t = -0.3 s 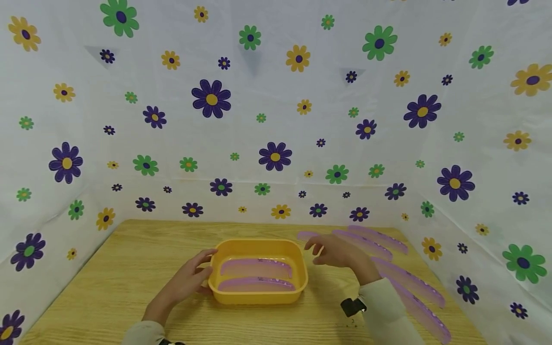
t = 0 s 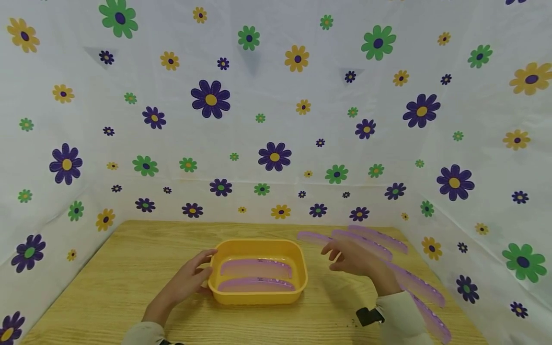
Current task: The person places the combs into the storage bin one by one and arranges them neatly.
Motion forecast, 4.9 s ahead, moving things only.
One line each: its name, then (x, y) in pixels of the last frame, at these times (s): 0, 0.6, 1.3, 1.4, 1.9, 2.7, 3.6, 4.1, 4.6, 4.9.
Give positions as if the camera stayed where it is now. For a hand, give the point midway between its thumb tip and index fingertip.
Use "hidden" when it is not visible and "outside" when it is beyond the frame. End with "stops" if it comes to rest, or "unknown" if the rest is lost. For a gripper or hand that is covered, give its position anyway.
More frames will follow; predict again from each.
translucent purple comb: (416, 307) (416, 307) (416, 307) (416, 307) (416, 307) (410, 302) (408, 300) (402, 293) (400, 290) (397, 288)
right hand: (326, 259) (347, 268) (372, 271) (374, 271) (387, 274) (396, 282) (398, 286) (395, 278) (390, 273) (387, 271)

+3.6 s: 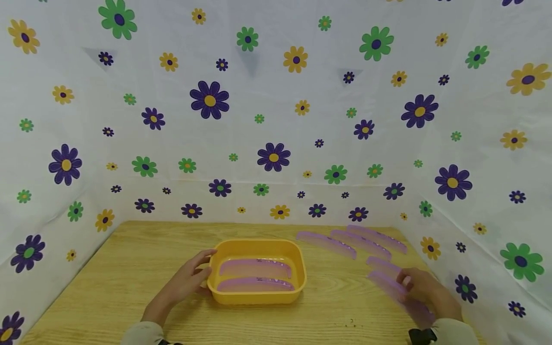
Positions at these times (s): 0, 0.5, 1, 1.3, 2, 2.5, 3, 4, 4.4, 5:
translucent purple comb: (406, 300) (401, 292) (398, 290) (396, 287) (392, 284) (385, 279) (378, 275) (363, 264) (357, 260) (345, 259)
right hand: (397, 286) (394, 277) (389, 273) (386, 271) (380, 270) (372, 265) (365, 260) unknown

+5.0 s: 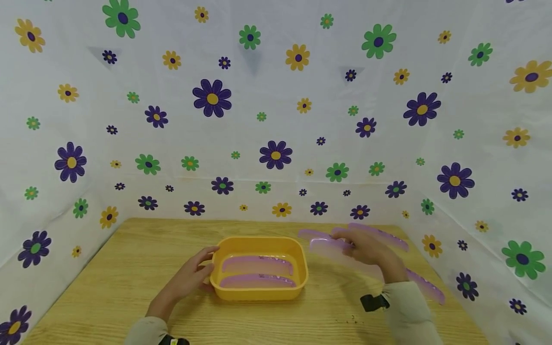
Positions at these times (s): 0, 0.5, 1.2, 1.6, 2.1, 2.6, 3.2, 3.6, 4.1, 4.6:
translucent purple comb: (347, 256) (334, 253) (323, 255) (315, 253) (306, 252) (298, 252) (290, 256) (283, 258) (277, 259) (271, 261)
right hand: (338, 241) (326, 241) (315, 244) (308, 241) (299, 241) (292, 242) (286, 244) (279, 247) (273, 248) (267, 248)

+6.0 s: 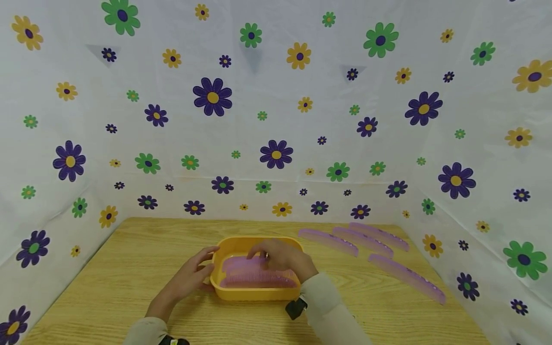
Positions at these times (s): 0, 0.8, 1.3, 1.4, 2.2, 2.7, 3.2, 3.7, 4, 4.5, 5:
translucent purple comb: (263, 270) (260, 276) (260, 280) stops
right hand: (258, 260) (258, 265) (260, 267) (260, 267) (259, 266) (259, 267) (263, 262) (283, 259) (297, 253) (318, 256) (335, 260)

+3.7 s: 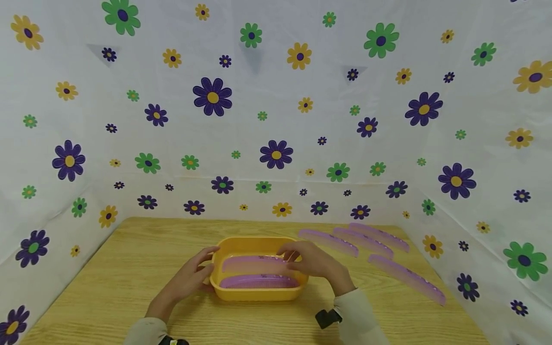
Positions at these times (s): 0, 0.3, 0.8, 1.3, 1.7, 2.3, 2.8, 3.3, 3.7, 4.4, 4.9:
right hand: (283, 259) (297, 253) (318, 256) (335, 260) (351, 263) (377, 267) (389, 267) (402, 270) (403, 273) (407, 274) (411, 279)

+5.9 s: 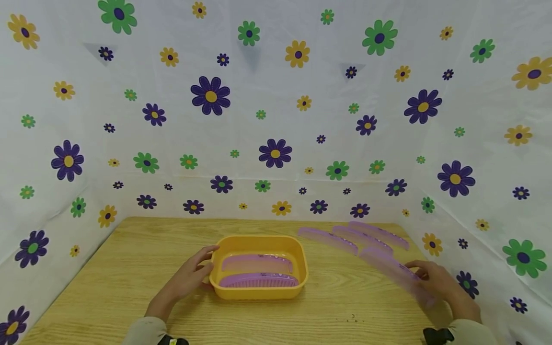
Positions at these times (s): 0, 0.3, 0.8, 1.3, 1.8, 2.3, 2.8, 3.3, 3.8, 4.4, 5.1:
translucent purple comb: (399, 272) (397, 270) (394, 268) (391, 266) (387, 265) (382, 263) (378, 262) (374, 259) (371, 259) (364, 257) (349, 252)
right hand: (407, 271) (404, 267) (404, 264) (402, 260) (399, 259) (393, 256) (388, 254) (385, 252) (383, 252) (375, 250) (361, 244)

